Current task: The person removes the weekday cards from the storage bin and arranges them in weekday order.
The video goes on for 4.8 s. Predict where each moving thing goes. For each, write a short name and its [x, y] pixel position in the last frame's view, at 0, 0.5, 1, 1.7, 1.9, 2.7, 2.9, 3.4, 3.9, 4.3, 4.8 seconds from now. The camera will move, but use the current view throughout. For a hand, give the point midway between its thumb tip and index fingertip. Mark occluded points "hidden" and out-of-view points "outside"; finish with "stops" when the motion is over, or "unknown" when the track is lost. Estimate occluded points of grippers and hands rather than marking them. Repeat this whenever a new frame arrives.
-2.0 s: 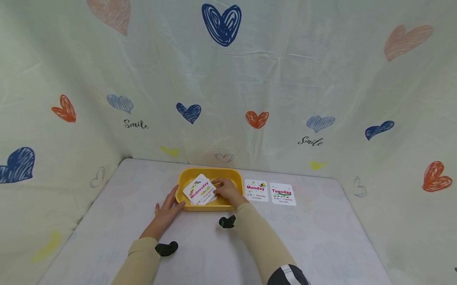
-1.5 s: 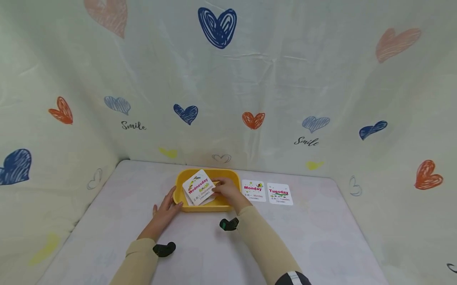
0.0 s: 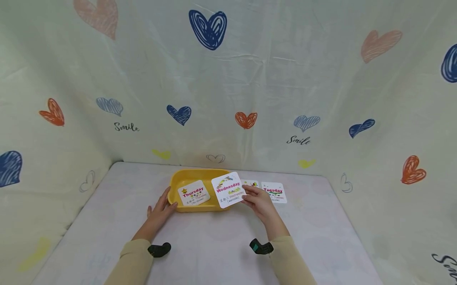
Wednesday card: [228, 189] [250, 192] [268, 194] [285, 195] [289, 195] [300, 194] stops
right hand: [241, 193] [262, 197] [280, 200] [298, 201] [301, 201] [309, 201] stops

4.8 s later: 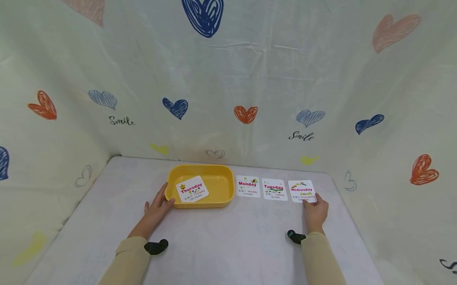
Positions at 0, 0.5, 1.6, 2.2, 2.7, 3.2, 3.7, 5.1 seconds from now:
right hand: [312, 201] [311, 200] [306, 197] [269, 191] [240, 188] [215, 192] [202, 190] [196, 188]

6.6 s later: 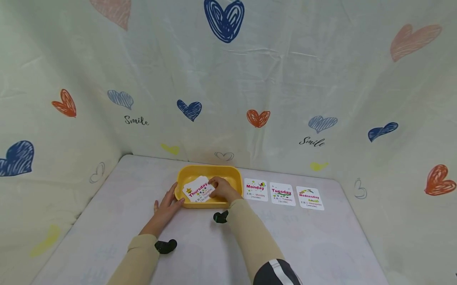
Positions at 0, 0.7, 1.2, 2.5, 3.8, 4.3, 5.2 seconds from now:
Thursday card: [199, 189] [201, 189] [201, 188] [228, 188] [260, 215] [257, 217] [257, 217]
right hand: [205, 191] [209, 190] [211, 187] [238, 195] [271, 224] [266, 224] [265, 225]

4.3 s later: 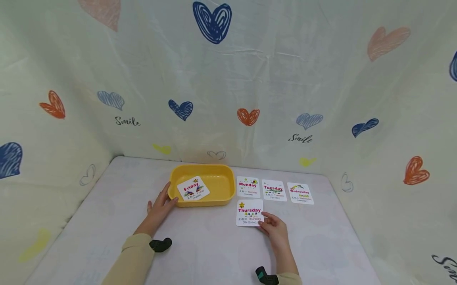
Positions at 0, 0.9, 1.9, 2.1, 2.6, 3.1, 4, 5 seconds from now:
right hand: [259, 219] [258, 221] [257, 222] [257, 223] [257, 223] [259, 223] [223, 204] [200, 192]

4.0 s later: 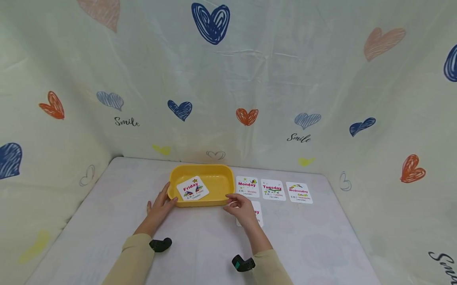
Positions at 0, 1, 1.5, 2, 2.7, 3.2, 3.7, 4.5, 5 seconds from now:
right hand: [223, 203] [199, 191] [198, 187] [197, 189] [196, 191] [197, 191] [199, 189] [200, 187] [203, 184]

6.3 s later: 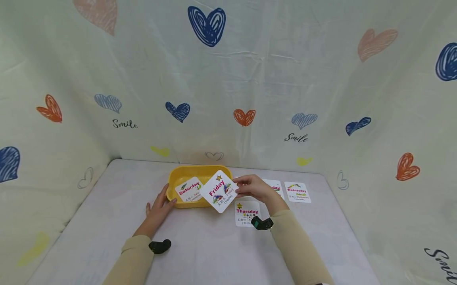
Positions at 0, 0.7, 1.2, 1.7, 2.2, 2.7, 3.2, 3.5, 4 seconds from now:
Friday card: [219, 191] [244, 195] [258, 204] [268, 214] [277, 213] stops
right hand: [231, 188] [257, 194] [271, 209] [281, 222] [289, 221] stops

